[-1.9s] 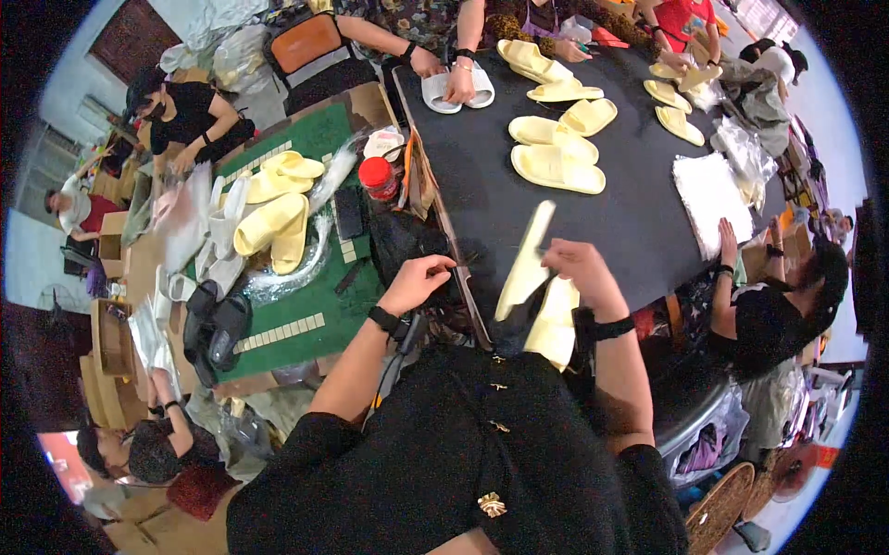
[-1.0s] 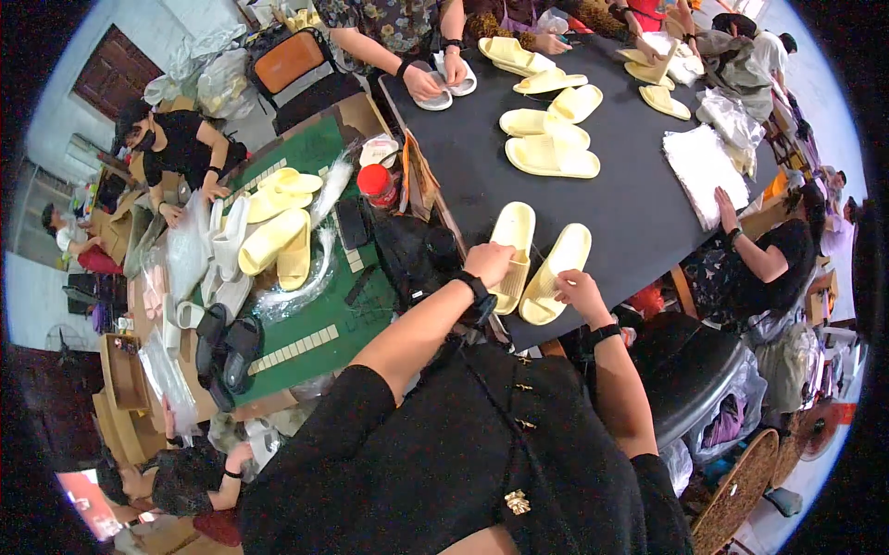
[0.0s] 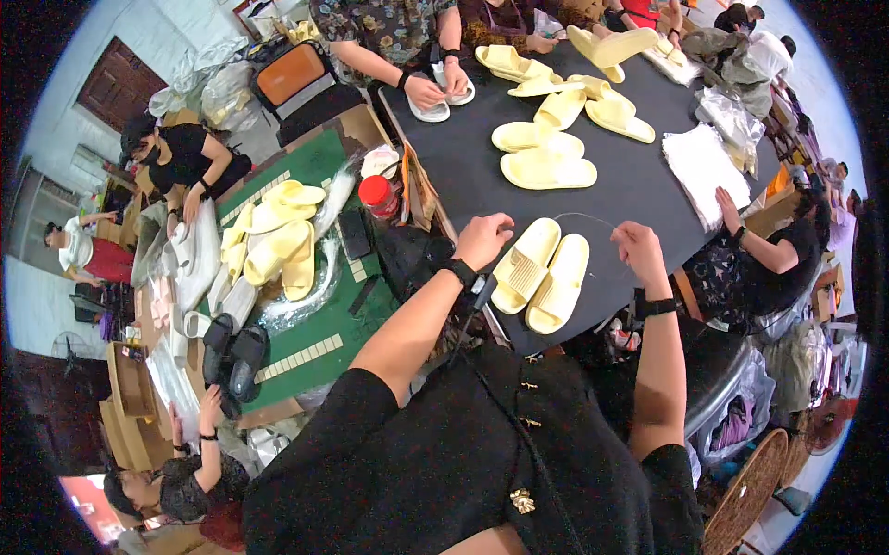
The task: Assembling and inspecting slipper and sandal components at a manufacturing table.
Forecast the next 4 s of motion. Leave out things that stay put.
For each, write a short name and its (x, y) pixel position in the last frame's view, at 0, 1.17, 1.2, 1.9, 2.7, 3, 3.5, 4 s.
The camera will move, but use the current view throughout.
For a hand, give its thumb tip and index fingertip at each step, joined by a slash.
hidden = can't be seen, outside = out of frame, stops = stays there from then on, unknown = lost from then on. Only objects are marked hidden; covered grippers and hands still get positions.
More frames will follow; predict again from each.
thin clear plastic tie: (588, 216) (574, 228) (573, 228) (551, 264) (531, 278) (532, 277) (532, 283) (532, 294)
left hand: (510, 235)/(509, 226) (465, 305)/(464, 299) (465, 306)/(464, 299) (483, 294)/(483, 292) (500, 295)/(498, 295) (500, 295)/(497, 295) (500, 303)/(495, 299) (505, 318)/(509, 314)
right hand: (619, 232)/(619, 241) (593, 228)/(597, 239) (593, 229)/(597, 240) (564, 256)/(568, 263) (565, 270)/(564, 277) (565, 271)/(564, 278) (566, 279)/(563, 276) (563, 280)/(561, 279)

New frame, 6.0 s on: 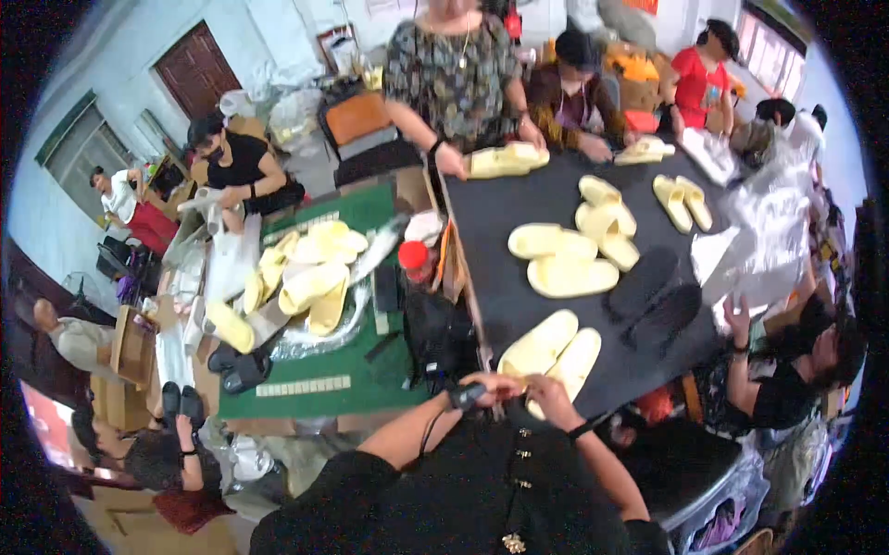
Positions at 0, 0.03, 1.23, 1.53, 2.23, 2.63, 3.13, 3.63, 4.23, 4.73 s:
left hand: (512, 394)/(518, 393) (513, 390)/(519, 390) (526, 383)/(528, 389) (526, 377)/(528, 391) (525, 377)/(530, 378) (530, 379)/(527, 376) (550, 373)/(549, 375) (546, 386)/(546, 386) (535, 390)/(537, 390) (536, 391)/(537, 391)
right hand: (530, 395)/(527, 386) (531, 395)/(528, 388) (543, 392)/(543, 392) (535, 391)/(539, 390) (532, 385)/(537, 384) (547, 383)/(551, 384) (537, 366)/(541, 367) (553, 384)/(554, 388) (544, 389)/(546, 390) (543, 390)/(545, 392)

